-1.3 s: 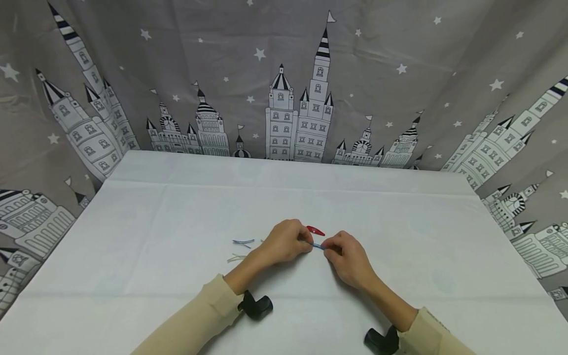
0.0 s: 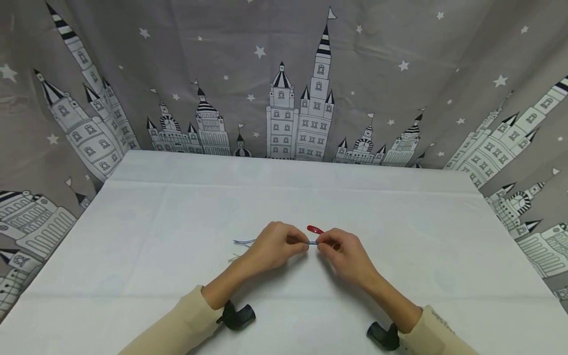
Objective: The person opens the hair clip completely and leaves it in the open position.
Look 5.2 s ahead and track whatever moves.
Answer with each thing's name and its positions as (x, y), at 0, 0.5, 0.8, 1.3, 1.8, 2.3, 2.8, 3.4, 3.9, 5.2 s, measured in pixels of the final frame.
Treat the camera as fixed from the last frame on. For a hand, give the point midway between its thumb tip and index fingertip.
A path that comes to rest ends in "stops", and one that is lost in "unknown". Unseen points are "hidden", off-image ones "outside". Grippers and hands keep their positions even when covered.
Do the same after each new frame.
blue snap hair clip: (312, 243) (301, 250) (297, 256) (295, 264) (295, 266) (293, 268) (293, 262) (296, 258) (297, 248) (296, 245)
left hand: (297, 246) (286, 253) (282, 260) (281, 268) (281, 272) (278, 271) (277, 266) (278, 260) (281, 249) (278, 246)
right hand: (307, 246) (296, 253) (292, 258) (291, 266) (290, 268) (289, 270) (288, 264) (290, 261) (292, 252) (293, 246)

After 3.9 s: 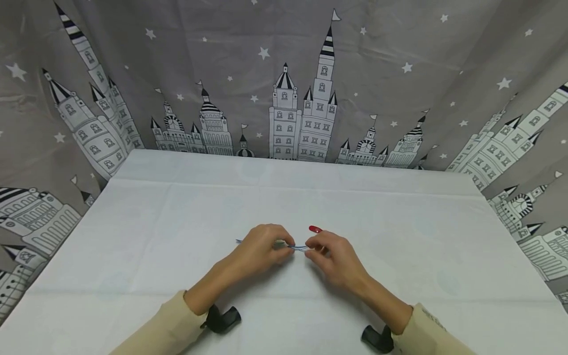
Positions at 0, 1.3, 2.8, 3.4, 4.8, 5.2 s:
left hand: (283, 249) (281, 245) (283, 244) (288, 236) (305, 229) (303, 231)
right hand: (295, 252) (295, 245) (296, 247) (299, 244) (315, 235) (315, 236)

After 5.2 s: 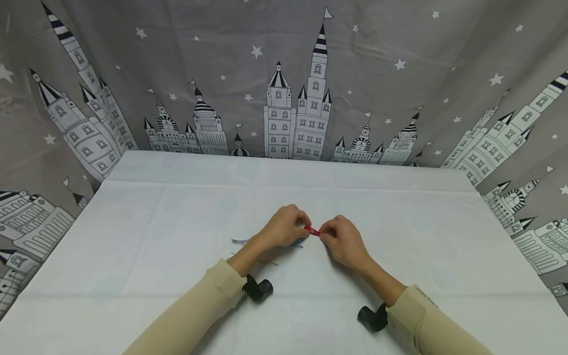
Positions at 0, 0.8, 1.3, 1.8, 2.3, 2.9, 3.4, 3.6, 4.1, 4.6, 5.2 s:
red snap hair clip: (312, 231) (311, 233) (311, 233) (312, 232) (312, 230) (297, 250) (292, 265) stops
left hand: (299, 230) (298, 233) (298, 233) (298, 233) (299, 231) (284, 249) (277, 268) (280, 270) (281, 271) (281, 269) (283, 266)
right hand: (310, 234) (308, 237) (308, 237) (309, 236) (307, 234) (291, 255) (285, 268) (283, 269) (284, 271) (286, 270) (289, 269)

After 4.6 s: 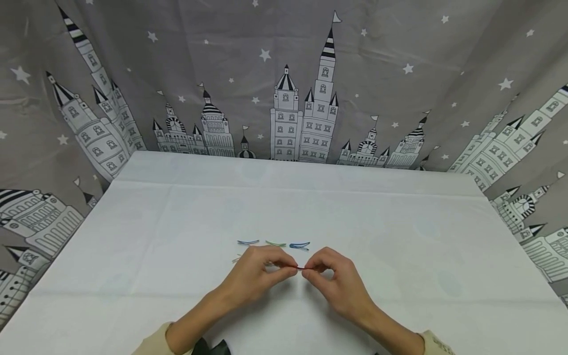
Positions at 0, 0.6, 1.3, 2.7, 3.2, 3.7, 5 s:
right hand: (293, 272) (295, 271) (298, 273) (295, 273) (299, 268) stops

